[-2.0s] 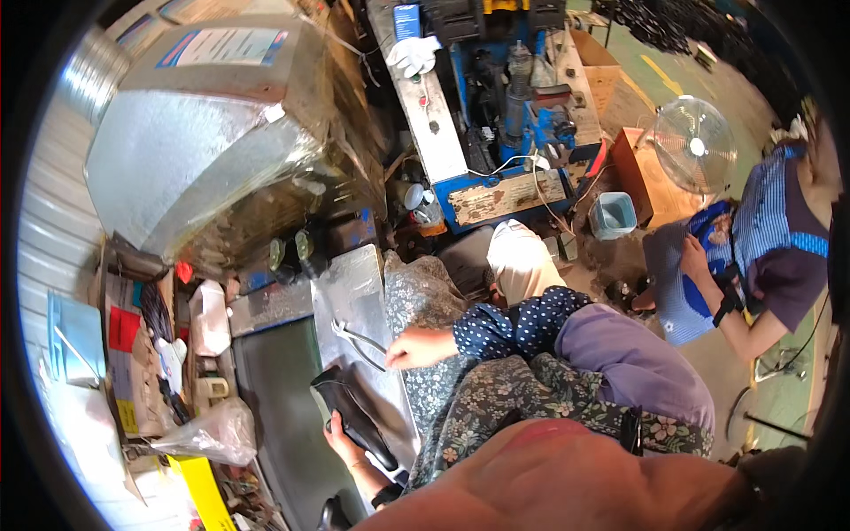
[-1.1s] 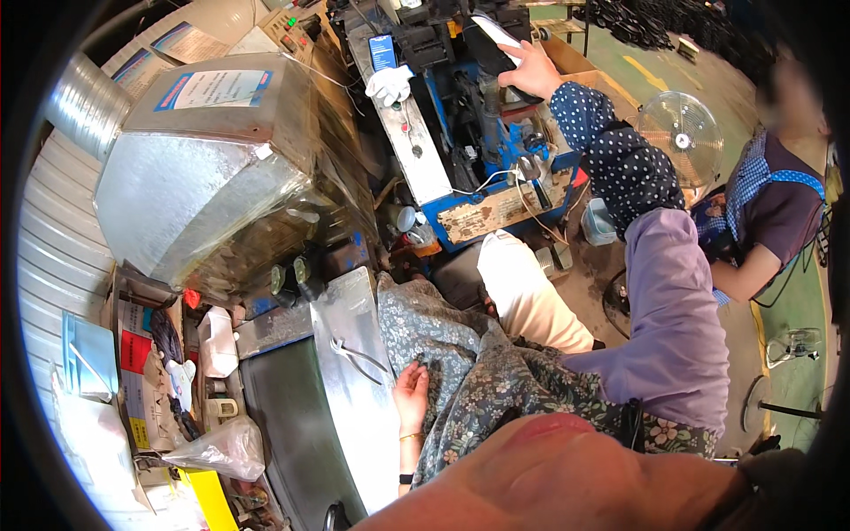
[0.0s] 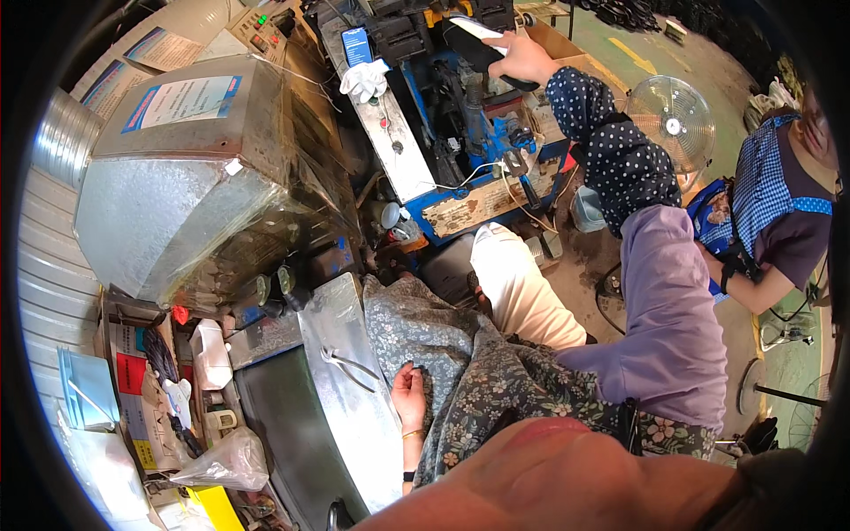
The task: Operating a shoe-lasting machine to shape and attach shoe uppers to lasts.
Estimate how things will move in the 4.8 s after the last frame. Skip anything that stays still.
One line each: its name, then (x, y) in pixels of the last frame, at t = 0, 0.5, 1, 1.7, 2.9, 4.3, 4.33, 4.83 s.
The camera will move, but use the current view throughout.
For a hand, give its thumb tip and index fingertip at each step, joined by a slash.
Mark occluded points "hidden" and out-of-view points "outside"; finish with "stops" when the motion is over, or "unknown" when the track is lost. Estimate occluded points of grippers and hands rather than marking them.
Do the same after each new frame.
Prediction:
black shoe on a green last: (481, 46) (476, 49) (455, 33) (444, 19) (406, 23) (484, 46) stops
left hand: (416, 372)/(411, 364) (415, 368)/(412, 362) (408, 366)/(407, 364) (408, 349)/(406, 347) (423, 335)/(423, 331) (449, 319)/(446, 317) stops
right hand: (493, 72)/(484, 39) (471, 95)/(469, 58) (447, 70)/(450, 40) (437, 58)/(437, 35) (398, 52)/(401, 38) (475, 88)/(482, 50) (474, 88)/(481, 50) (471, 91)/(476, 58)

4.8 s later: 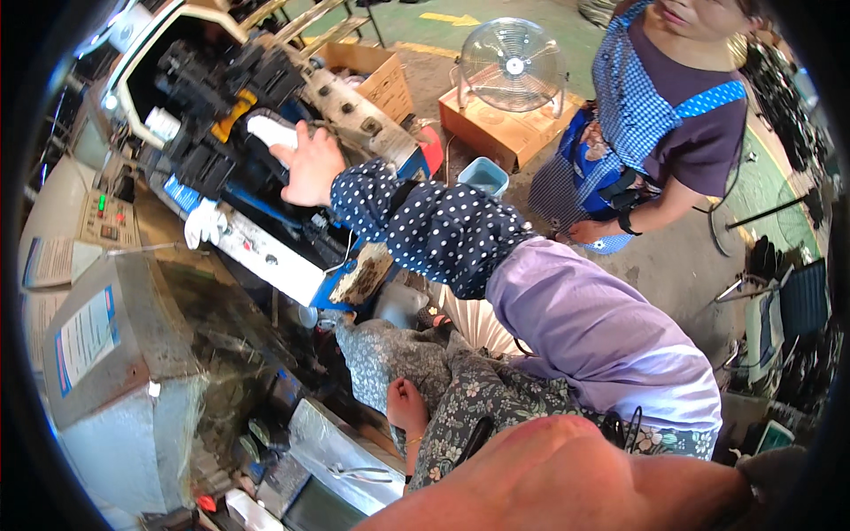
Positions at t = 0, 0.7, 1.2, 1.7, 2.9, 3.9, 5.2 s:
black shoe on a green last: (274, 138) (274, 133) (274, 136) (271, 137) (271, 139) (259, 152) (393, 415)
left hand: (406, 384)/(401, 382) (438, 373)/(436, 365) (449, 372)/(445, 362) (453, 369)/(449, 359) (453, 371)/(449, 360) (457, 370)/(454, 365) (377, 459)/(383, 441)
right hand: (288, 191)/(276, 153) (289, 188)/(278, 152) (289, 190)/(277, 153) (288, 190)/(276, 149) (290, 188)/(275, 148) (283, 200)/(271, 162) (412, 371)/(399, 394)

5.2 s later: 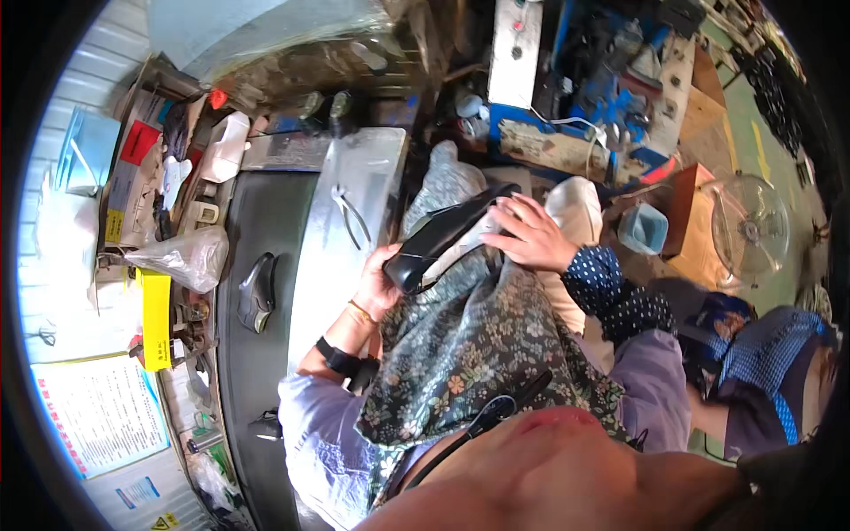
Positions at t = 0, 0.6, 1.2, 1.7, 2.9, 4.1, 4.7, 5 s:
black shoe on a green last: (449, 239) (357, 171) (366, 111) (396, 117) (359, 104) (349, 109) (366, 106) (366, 106)
left hand: (388, 243)/(409, 240) (315, 201)/(332, 188) (356, 118)/(347, 103) (396, 108)/(399, 109) (369, 103)/(361, 113) (363, 124)/(365, 107) (453, 197)/(453, 171) (454, 198)/(453, 172)
right hand: (504, 239)/(479, 236) (570, 250)/(569, 238) (575, 251)/(573, 240) (557, 250)/(560, 242) (655, 351)/(658, 344) (642, 368)/(652, 357) (545, 237)/(567, 213) (566, 245)/(590, 222)

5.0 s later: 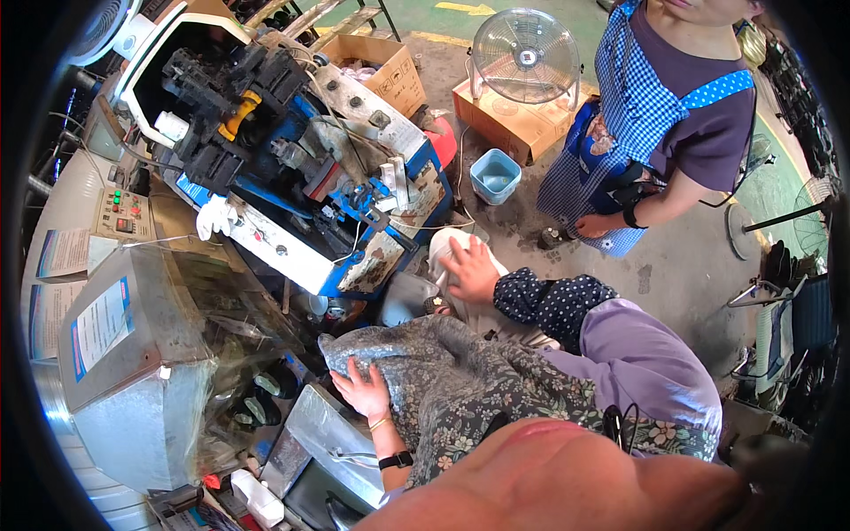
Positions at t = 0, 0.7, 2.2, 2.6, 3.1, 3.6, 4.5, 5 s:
left hand: (372, 367)/(350, 358) (370, 368)/(348, 358) (369, 365)/(347, 355) (365, 366)/(345, 356) (364, 371)/(341, 362) (370, 481)/(356, 488) (317, 474)/(319, 479) (348, 502)/(346, 499)
right hand: (454, 290)/(443, 258) (455, 276)/(457, 270) (447, 315)/(461, 310) (440, 318)/(454, 311) (372, 402)/(337, 401) (426, 398)/(394, 386) (447, 343)/(431, 325) (420, 350)/(407, 346)

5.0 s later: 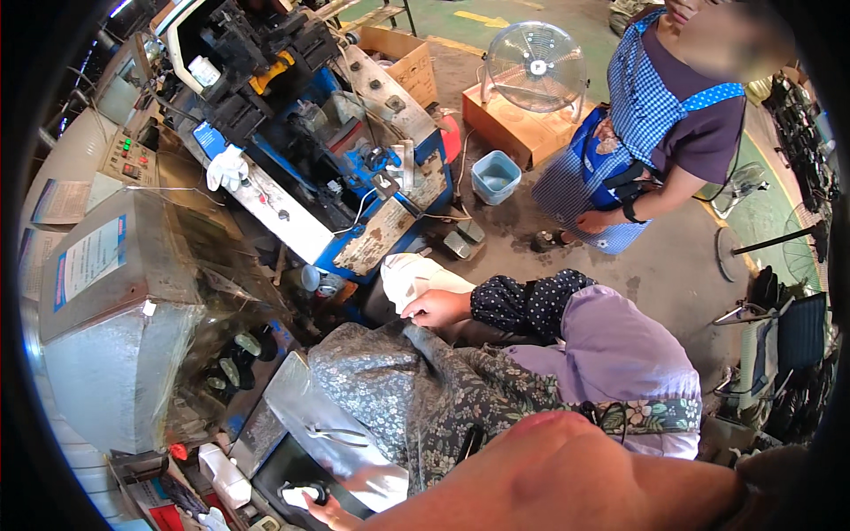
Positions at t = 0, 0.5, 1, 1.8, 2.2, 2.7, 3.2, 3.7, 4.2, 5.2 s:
black shoe on a last with white insole: (304, 496) (365, 369) (400, 356) (401, 371) (384, 378) (369, 377) (367, 378) (371, 398) (372, 391) (388, 364)
left hand: (323, 494)/(321, 492) (384, 402)/(341, 387) (373, 339)/(340, 328) (362, 348)/(342, 343) (322, 379)/(331, 355) (337, 377)/(337, 372) (350, 392)/(357, 380) (314, 390)/(320, 369) (317, 384)/(321, 367) (356, 347)/(334, 337)
right hand: (411, 327)/(397, 323) (324, 349)/(307, 330) (363, 329)/(350, 322) (387, 353)/(394, 347) (382, 368)/(376, 348) (366, 371)/(364, 346) (373, 377)/(362, 345) (386, 395)/(361, 374) (397, 388)/(376, 367) (334, 343)/(327, 338)

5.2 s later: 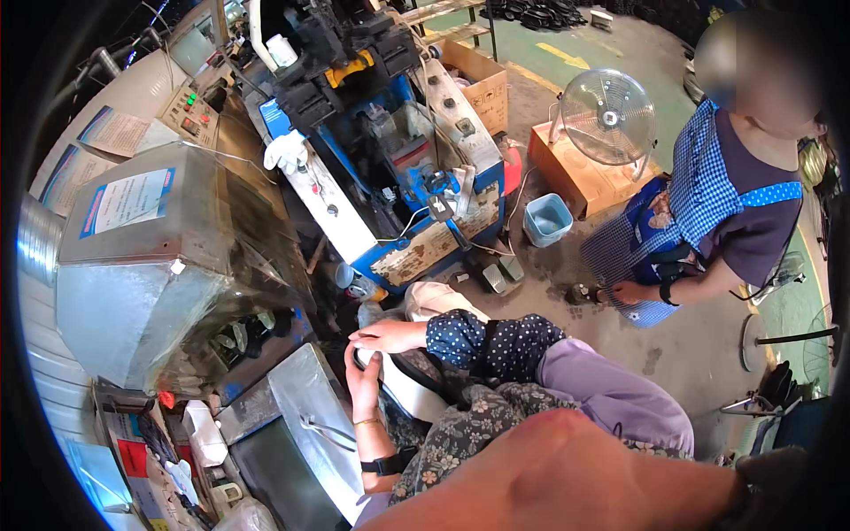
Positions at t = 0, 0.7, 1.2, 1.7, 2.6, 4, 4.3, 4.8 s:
black shoe on a last with white insole: (402, 380) (407, 384) (404, 378) (381, 372) (392, 163) (356, 87) (352, 80) (350, 75)
left hand: (376, 354)/(358, 338) (378, 352)/(361, 337) (372, 350)/(356, 336) (361, 346)/(348, 335) (388, 382)/(376, 373) (386, 390)/(376, 383) (384, 385)/(374, 377) (391, 382)/(381, 375)
right hand: (356, 345)/(350, 337) (363, 350)/(356, 339) (268, 168)/(271, 104) (408, 415)/(379, 368) (422, 230)/(403, 176) (356, 129)/(350, 98) (351, 119)/(346, 87) (349, 114)/(344, 82)

